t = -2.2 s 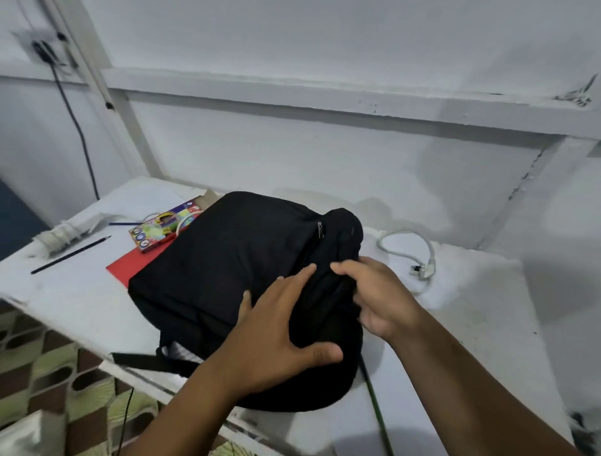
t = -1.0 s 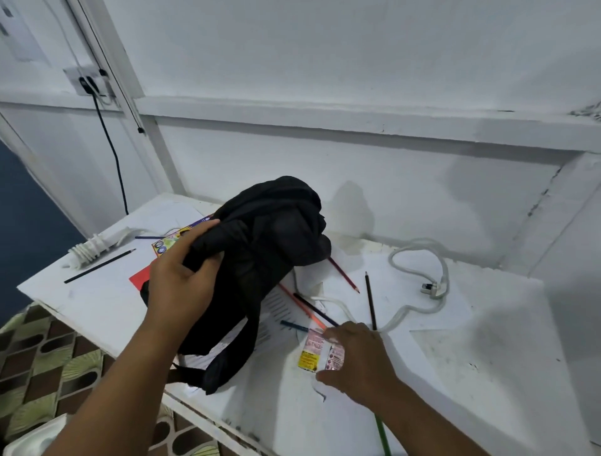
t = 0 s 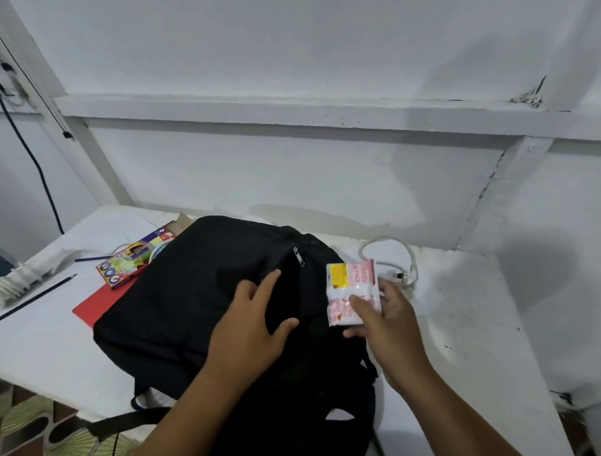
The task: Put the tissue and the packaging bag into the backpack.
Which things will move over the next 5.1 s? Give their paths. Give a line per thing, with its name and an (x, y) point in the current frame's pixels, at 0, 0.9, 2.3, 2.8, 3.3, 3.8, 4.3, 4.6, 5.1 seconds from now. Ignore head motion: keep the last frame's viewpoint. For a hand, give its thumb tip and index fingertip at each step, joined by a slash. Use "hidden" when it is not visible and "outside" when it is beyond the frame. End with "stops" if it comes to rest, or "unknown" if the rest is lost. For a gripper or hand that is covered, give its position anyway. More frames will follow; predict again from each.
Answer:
black backpack: (230, 324) (226, 323) (214, 315) (161, 242) (170, 244) (185, 292) (213, 298) (224, 300) (219, 315)
pink, white and yellow packet: (352, 292) (244, 289) hidden hidden hidden hidden hidden hidden hidden
pink, white and yellow packet: hidden hidden hidden (229, 288) (244, 277) (291, 294) (378, 325) (336, 303) (282, 297)
left hand: (296, 320)/(277, 268) (216, 262)/(211, 250) (308, 376)/(234, 277) (98, 243)/(105, 185) (130, 239)/(133, 187) (236, 293)/(240, 244) (288, 318)/(315, 301) (282, 309)/(277, 294) (251, 284)/(246, 272)
right hand: (352, 297)/(357, 279) (264, 279)/(250, 277) (267, 258)/(266, 248) (268, 266)/(259, 250) (237, 289)/(245, 298) (306, 317)/(302, 329) (424, 327)/(416, 320) (372, 302)/(369, 299) (307, 284)/(301, 281)

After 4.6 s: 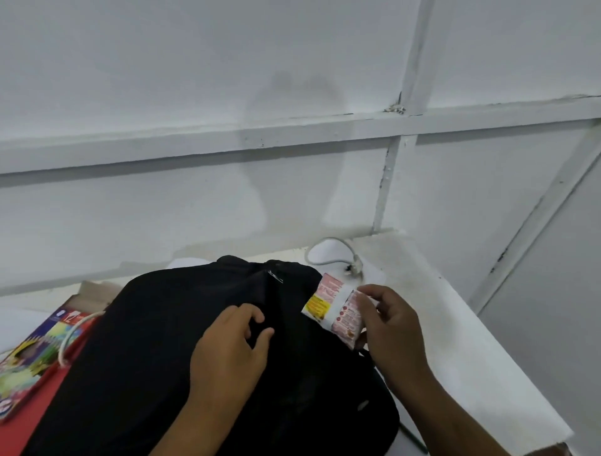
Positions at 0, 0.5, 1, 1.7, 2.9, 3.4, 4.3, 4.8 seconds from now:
black backpack: (211, 357) (214, 377) (233, 372) (218, 379) (215, 383) (204, 385) (386, 319) (534, 345)
pink, white and yellow packet: (336, 308) (280, 325) (245, 338) hidden hidden hidden hidden hidden
left hand: (275, 338)/(268, 325) (238, 326)/(234, 314) (228, 338)/(226, 329) (239, 355)/(250, 335) (124, 390)/(94, 401) (104, 388)/(90, 401) (272, 255)/(238, 279) (429, 236)/(405, 245)
right hand: (359, 296)/(355, 294) (292, 304)/(286, 303) (250, 342)/(235, 332) (276, 332)/(263, 326) (248, 343)/(278, 307) (225, 341)/(251, 309) (480, 280)/(490, 261) outside

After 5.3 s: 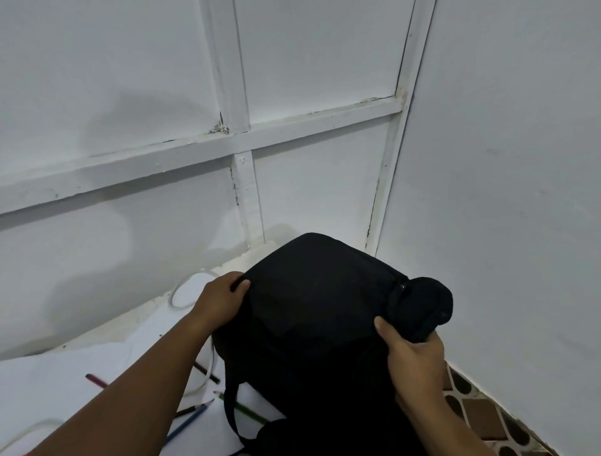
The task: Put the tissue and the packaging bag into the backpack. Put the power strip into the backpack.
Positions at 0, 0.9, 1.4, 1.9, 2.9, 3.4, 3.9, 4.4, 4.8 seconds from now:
black backpack: (324, 343) (302, 350) (153, 369) stops
left hand: (246, 280)/(248, 283) (309, 331)/(279, 282) (285, 363)/(253, 320) outside unknown
right hand: (375, 318)/(391, 314) (350, 333)/(380, 296) (302, 343)/(308, 304) outside outside outside outside outside outside

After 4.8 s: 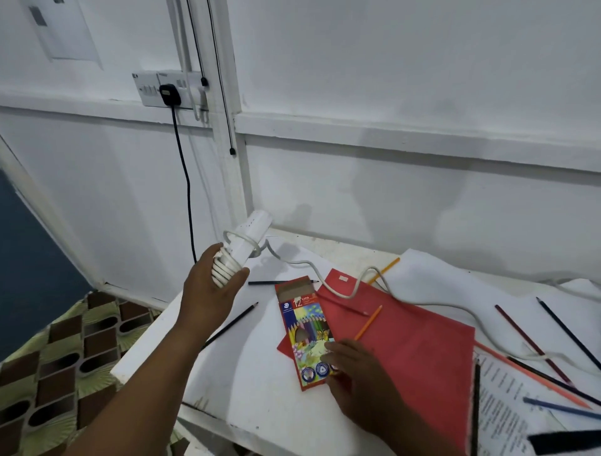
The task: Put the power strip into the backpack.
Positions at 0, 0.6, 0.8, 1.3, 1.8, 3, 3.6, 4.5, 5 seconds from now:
white power strip with cord: (239, 249) (337, 265) (409, 244) (478, 215) (418, 181) (371, 210) (377, 212) (350, 195) (360, 206)
left hand: (246, 270)/(235, 253) (320, 301)/(301, 249) (370, 288)/(359, 227) (408, 256)/(391, 219) (391, 243)/(373, 193) (355, 223)/(356, 218) (355, 230)/(353, 235) (324, 213)/(324, 209) (338, 230)/(336, 222)
right hand: (328, 380)/(322, 360) (343, 281)/(349, 241) (353, 263)/(350, 235) (457, 230)/(436, 223) (421, 202)/(401, 218) (365, 254)/(364, 247) (367, 259)/(373, 240) (387, 266)/(378, 264) (397, 241)/(380, 238)

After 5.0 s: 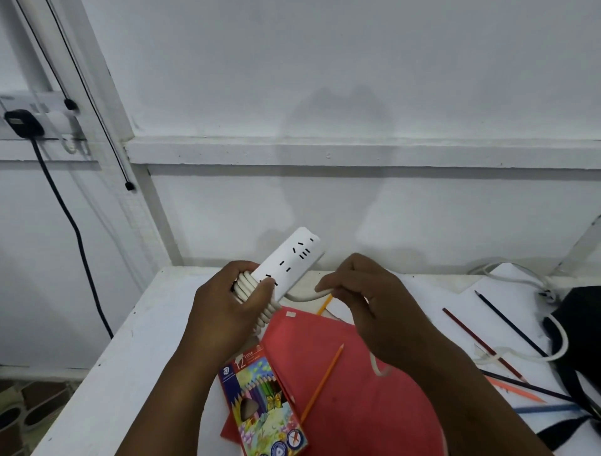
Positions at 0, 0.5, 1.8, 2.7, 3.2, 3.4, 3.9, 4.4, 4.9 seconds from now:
white power strip with cord: (279, 275) (292, 312) (306, 303) (300, 297) (286, 274) (282, 269) (243, 262) (289, 298) (295, 312)
left hand: (268, 279)/(264, 269) (266, 309)/(285, 296) (294, 293)/(292, 285) (302, 308)/(298, 284) (289, 296)/(277, 274) (290, 291)/(271, 269) (256, 281)/(234, 257) (291, 321)/(284, 289) (286, 346)/(290, 305)
right hand: (337, 286)/(317, 286) (329, 280)/(331, 273) (304, 320)/(294, 306) (302, 323)/(308, 313) (313, 352)/(319, 345) (313, 361)/(315, 341) (317, 373)/(326, 380) (358, 252)/(349, 267) (346, 270)/(332, 271)

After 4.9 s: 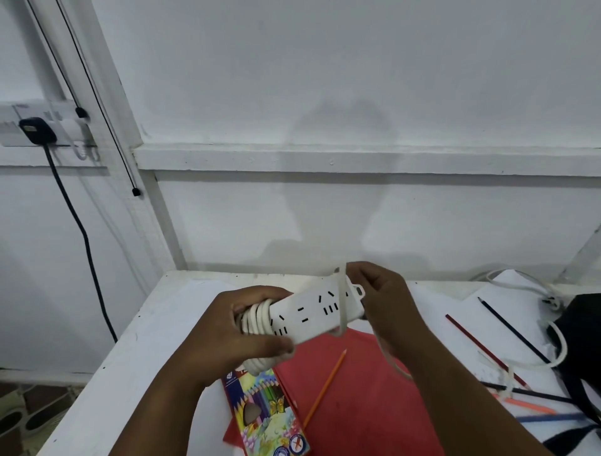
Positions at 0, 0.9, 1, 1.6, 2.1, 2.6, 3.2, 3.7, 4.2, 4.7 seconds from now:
white power strip with cord: (299, 316) (302, 306) (304, 304) (304, 306) (306, 307) (305, 302) (303, 296) (302, 308) (305, 307) (299, 298)
left hand: (290, 349)/(294, 308) (303, 328)/(300, 293) (304, 326)/(295, 286) (295, 310)/(285, 276) (287, 304)/(288, 293) (272, 286)/(285, 286) (282, 291)/(285, 287) (289, 298)/(289, 289) (306, 317)/(303, 293) (302, 314)/(298, 287)
right hand: (349, 274)/(335, 276) (316, 307)/(314, 313) (315, 300)/(316, 307) (312, 320)/(304, 322) (304, 324)/(299, 316) (303, 332)/(302, 334) (323, 320)/(323, 352) (304, 335)/(316, 348) (311, 333)/(322, 340) (312, 325)/(316, 330)

